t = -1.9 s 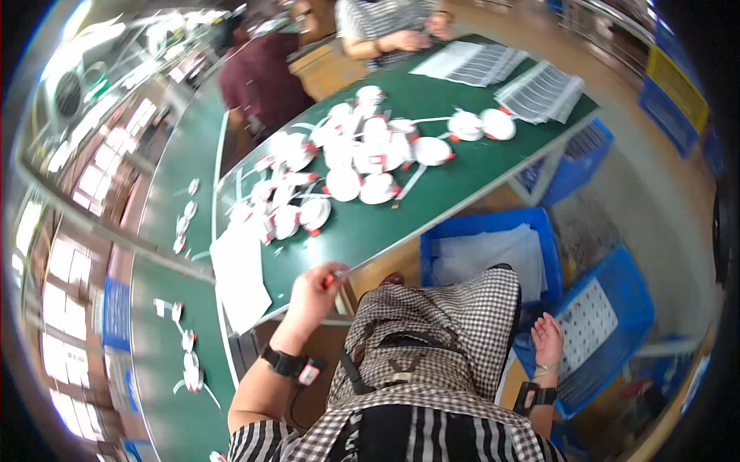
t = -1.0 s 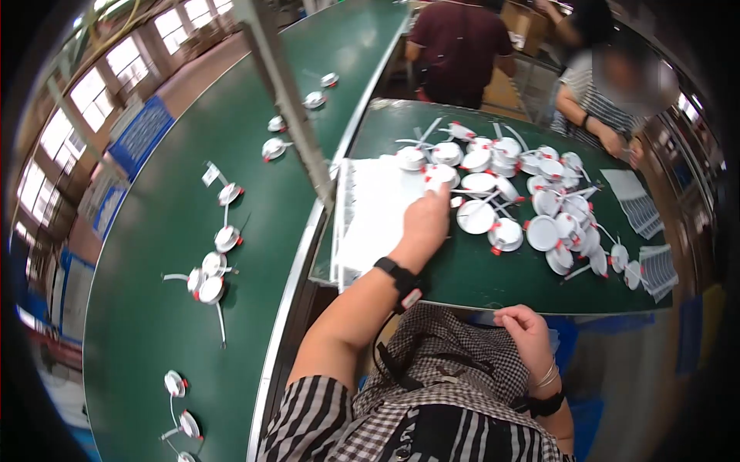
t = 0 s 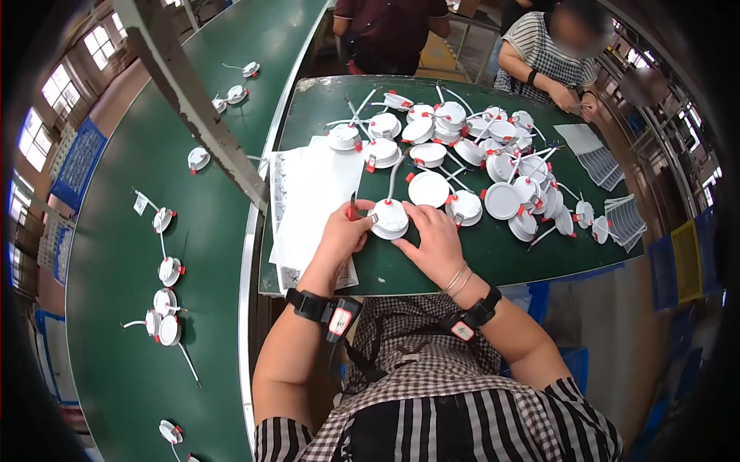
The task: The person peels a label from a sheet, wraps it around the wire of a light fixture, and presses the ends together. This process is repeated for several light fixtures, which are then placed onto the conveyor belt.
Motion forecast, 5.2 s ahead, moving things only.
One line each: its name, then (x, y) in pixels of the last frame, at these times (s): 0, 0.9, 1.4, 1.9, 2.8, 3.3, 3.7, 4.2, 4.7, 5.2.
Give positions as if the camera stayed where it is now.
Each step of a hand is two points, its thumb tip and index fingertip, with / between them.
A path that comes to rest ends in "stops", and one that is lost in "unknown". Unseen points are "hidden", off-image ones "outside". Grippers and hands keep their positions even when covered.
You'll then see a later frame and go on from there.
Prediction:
white round light fixture with wire: (388, 218) (463, 279) (437, 268) (427, 238) stops
red-handled knife: (351, 209) (435, 208) (355, 183) hidden hidden (459, 315) (395, 318) (324, 315) (270, 309) (288, 206)
blank white backing sheet: (317, 202) (317, 202) (317, 202) (330, 218) (478, 211) (547, 321) (529, 308) (527, 300) stops
sheet of printed labels: (284, 231) (284, 231) (284, 231) (284, 231) (284, 231) (284, 231) (284, 231) (312, 225) (316, 261) (316, 270)
left hand: (374, 220)/(375, 208) (464, 217)/(463, 230) (385, 177)/(390, 180) (323, 279)/(309, 265) (441, 339)/(454, 327) (456, 285)/(469, 279) (383, 294)/(387, 285) (320, 294)/(311, 277) (284, 307)/(279, 286) (288, 208)/(280, 204)
right hand: (401, 240)/(410, 204) (476, 264)/(473, 254) (448, 244)/(446, 245) (451, 237)/(458, 218) (506, 300)/(496, 291) (545, 326)/(544, 323) (539, 309)/(545, 313) (471, 338)/(450, 320) (308, 262)/(303, 221) (305, 246)/(303, 220)

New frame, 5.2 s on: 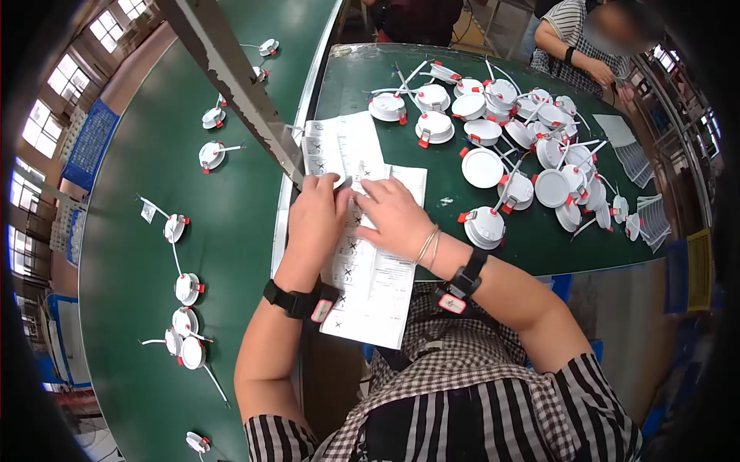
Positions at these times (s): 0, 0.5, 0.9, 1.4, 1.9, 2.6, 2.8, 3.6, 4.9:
white round light fixture with wire: (483, 228) (483, 228) (483, 228) (483, 228) (483, 228) (483, 228) (483, 228) (483, 228) (483, 340)
red-handled knife: (343, 186) (347, 169) (350, 165) (354, 164) (353, 161) (407, 249) (438, 304) (460, 294) (480, 298)
sheet of printed labels: (375, 260) (397, 238) stops
silver printed label: hidden hidden hidden hidden hidden (533, 221) (495, 293) (501, 298) (520, 299)
left hand: (344, 189)/(333, 184) (346, 171)/(334, 176) (349, 167)/(337, 172) (351, 164)/(339, 168) (353, 161)/(341, 166) (503, 247)/(497, 239) (451, 301)/(435, 308) (484, 306)/(479, 278) (504, 298)/(497, 299)
right hand: (362, 233)/(359, 202) (361, 226)/(358, 189) (365, 227)/(362, 187) (369, 224)/(366, 185) (369, 222)/(366, 183) (382, 205)/(377, 184) (403, 214)/(392, 195) (516, 302)/(518, 298) (502, 310)/(496, 302)

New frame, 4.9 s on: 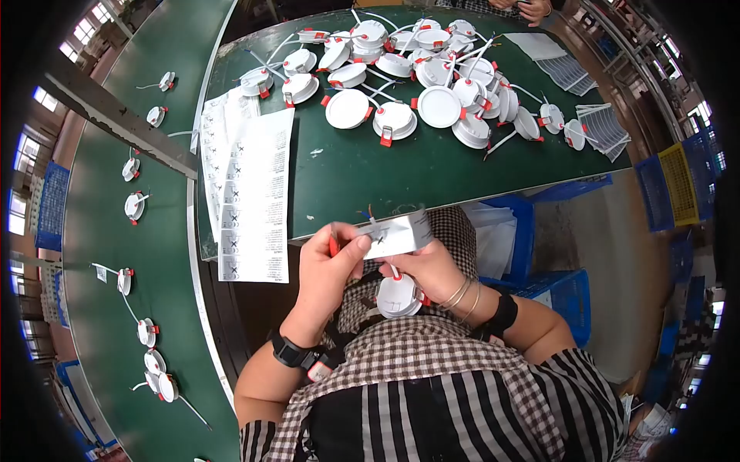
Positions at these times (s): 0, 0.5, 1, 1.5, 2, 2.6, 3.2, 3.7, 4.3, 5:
white round light fixture with wire: (399, 297) (405, 287) (396, 304) (395, 297) (400, 285) (386, 251) (394, 306) (392, 314) stops
red-handled knife: (334, 244) (337, 251) (332, 256) (327, 254) (325, 184) (301, 195) (325, 249) (316, 273) (315, 274) (321, 285)
silver printed label: (393, 236) (411, 235) (393, 241) (389, 237) (390, 180) (370, 171) (384, 229) (378, 248) stops
left hand: (366, 238)/(362, 241) (373, 242)/(364, 246) (360, 250)/(355, 253) (356, 246)/(350, 251) (361, 183)/(354, 189) (334, 181)/(327, 187) (354, 239)/(349, 244) (345, 262)/(339, 266) (342, 263)/(337, 270) unknown
right hand: (388, 256)/(380, 247) (408, 233)/(402, 225) (396, 261)/(386, 253) (394, 256)/(386, 247) (390, 246)/(374, 227) (378, 185)/(374, 174) (389, 250)/(378, 240) (390, 264)/(377, 262) (391, 255)/(375, 263) (389, 251)/(378, 254)

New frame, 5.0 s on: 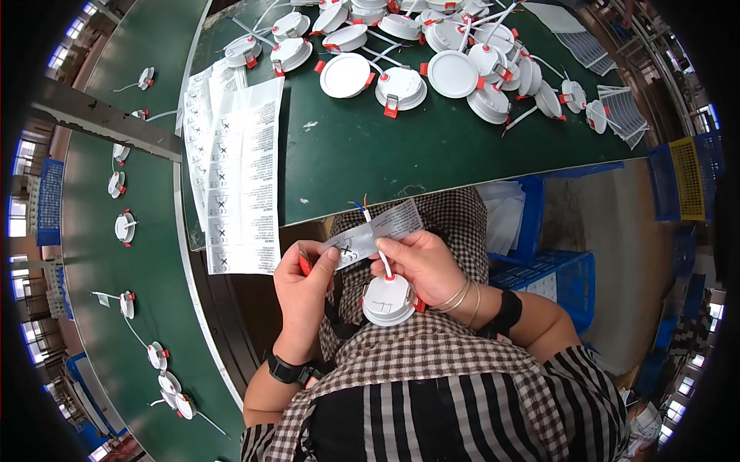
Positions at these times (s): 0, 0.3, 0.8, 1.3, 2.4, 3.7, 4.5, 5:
white round light fixture with wire: (388, 300) (391, 298) (388, 302) (389, 305) (387, 305) (378, 303) (398, 284) (407, 247)
red-handled knife: (308, 281) (311, 287) (310, 265) (305, 262) (304, 264) (314, 267) (382, 308) (337, 290)
silver printed label: (373, 234) (375, 236) (380, 240) (373, 235) (372, 237) (356, 243) (365, 252) (446, 268)
right hand: (384, 242)/(372, 244) (383, 251)/(374, 244) (385, 257)/(376, 246) (384, 253)/(372, 248) (381, 245)/(370, 249) (377, 250)/(369, 236) (385, 244)/(381, 208) (414, 207)/(410, 183)

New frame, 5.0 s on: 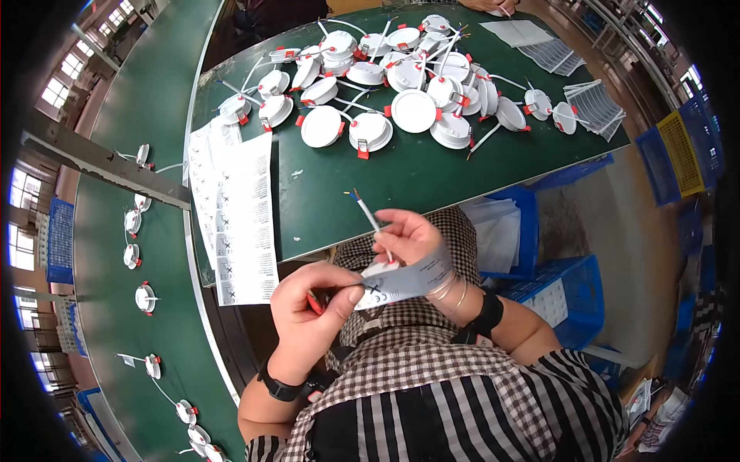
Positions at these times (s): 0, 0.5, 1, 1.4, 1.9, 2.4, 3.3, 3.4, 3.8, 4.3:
white round light fixture with wire: (382, 270) (382, 313) (356, 216) (347, 217) (332, 209) (349, 225) (358, 286) (374, 288) (391, 276) (404, 298)
red-handled knife: (314, 304) (308, 274) (271, 176) (271, 198) (259, 203) (263, 218) (291, 255) (304, 255) (312, 261) (326, 271)
silver printed label: (402, 281) (371, 254) (347, 148) (332, 168) (321, 165) (329, 183) (343, 235) (359, 235) (378, 246) (404, 262)
left hand: (355, 284)/(349, 279) (340, 259)/(335, 255) (308, 163)/(304, 163) (297, 183)/(296, 186) (284, 184)/(282, 186) (292, 198)/(287, 199) (314, 245)/(312, 247) (325, 246)/(323, 249) (355, 262)/(343, 270) (352, 258)/(345, 255)
right hand: (383, 236)/(379, 216) (375, 268)/(366, 260) (339, 193)/(330, 186) (341, 188)/(332, 175) (325, 185)/(317, 178) (333, 195)/(319, 180) (352, 254)/(343, 250) (364, 256)/(355, 251) (380, 243)/(371, 234) (390, 252)/(374, 244)

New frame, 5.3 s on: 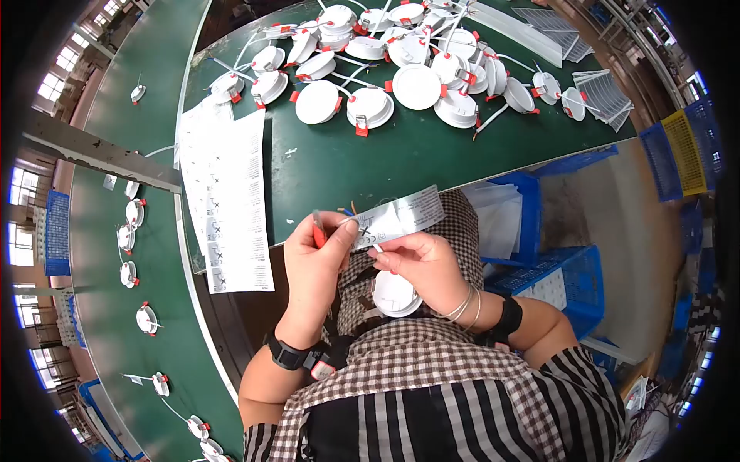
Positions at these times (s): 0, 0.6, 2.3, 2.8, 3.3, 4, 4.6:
red-handled knife: (318, 232) (315, 251) (315, 256) (312, 259) stops
silver printed label: (397, 217) (393, 223) (383, 239) (378, 238) stops
left hand: (354, 226)/(350, 229) (351, 240)/(347, 244) (344, 247)/(342, 250) (340, 249)/(337, 252) unknown

